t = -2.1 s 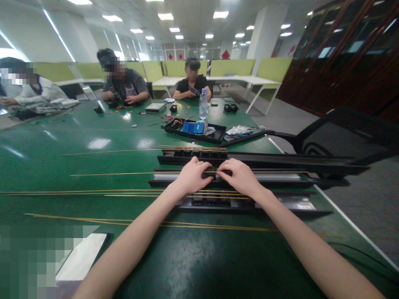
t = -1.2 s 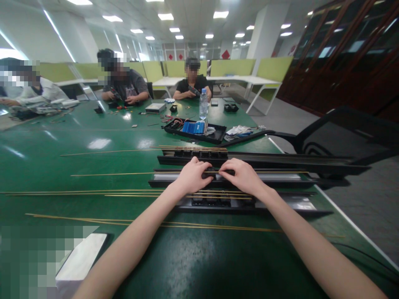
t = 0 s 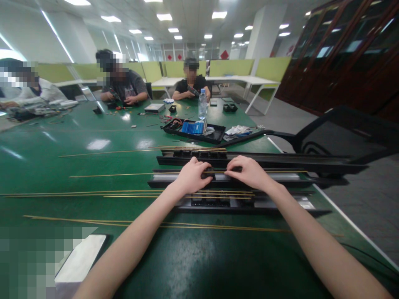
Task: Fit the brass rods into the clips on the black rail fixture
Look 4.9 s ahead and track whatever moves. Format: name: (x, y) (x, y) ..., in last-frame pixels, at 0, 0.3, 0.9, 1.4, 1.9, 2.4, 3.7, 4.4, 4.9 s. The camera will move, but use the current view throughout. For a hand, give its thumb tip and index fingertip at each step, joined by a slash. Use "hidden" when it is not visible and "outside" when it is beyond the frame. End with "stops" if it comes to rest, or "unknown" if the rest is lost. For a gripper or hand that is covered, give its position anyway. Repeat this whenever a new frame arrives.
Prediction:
right hand: (226, 172)/(228, 174) (229, 173)/(230, 174) (231, 173)/(231, 175) (227, 171)/(226, 172) (218, 175)/(216, 175) (217, 174)/(216, 174) (217, 172)/(214, 172) stops

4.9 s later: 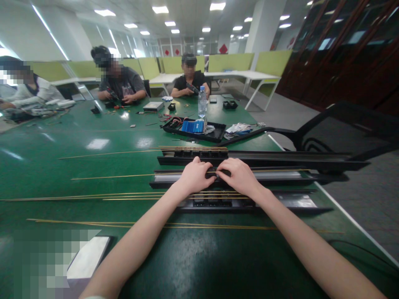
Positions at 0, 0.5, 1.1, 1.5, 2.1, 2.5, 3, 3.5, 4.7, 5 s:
right hand: (219, 172)/(218, 174) (219, 172)/(219, 174) (221, 172)/(221, 174) (222, 172)/(222, 174) (223, 172)/(226, 174) (224, 172)/(227, 174) (225, 172)/(229, 174) (227, 173)/(231, 174) (230, 173)/(233, 174) (231, 174)/(233, 174)

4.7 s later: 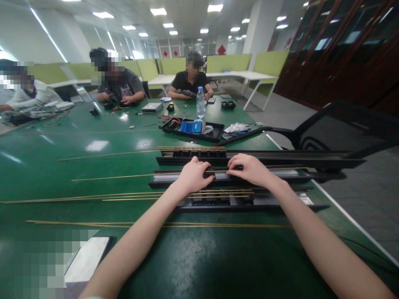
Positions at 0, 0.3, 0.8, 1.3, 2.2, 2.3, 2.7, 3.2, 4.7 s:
right hand: (228, 172)/(231, 173) (228, 173)/(231, 173) (229, 172)/(231, 173) (230, 172)/(231, 174) (231, 173)/(231, 173) (231, 173)/(230, 172) (221, 171)/(219, 169) (215, 173)/(214, 172) (217, 172)/(217, 174)

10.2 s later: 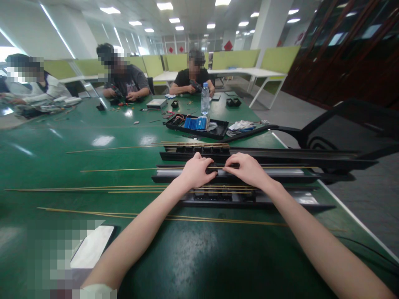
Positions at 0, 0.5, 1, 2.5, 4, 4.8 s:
right hand: (224, 167)/(226, 170) (225, 168)/(227, 170) (225, 168)/(229, 171) (228, 169)/(231, 172) (218, 168)/(220, 170) (215, 168)/(219, 170)

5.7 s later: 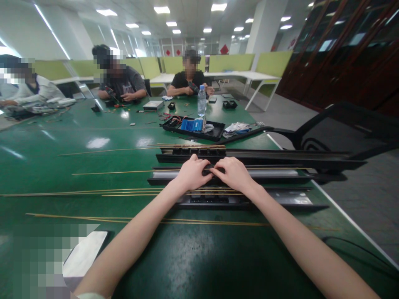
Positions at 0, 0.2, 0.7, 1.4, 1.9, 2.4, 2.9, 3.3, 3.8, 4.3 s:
right hand: (211, 169)/(215, 173) (211, 169)/(215, 173) (211, 169)/(216, 172) (212, 169)/(216, 173) (213, 169)/(217, 172) (215, 169)/(218, 172) (217, 169)/(219, 172) (218, 169)/(220, 173) (220, 169)/(222, 173) (221, 169)/(224, 173)

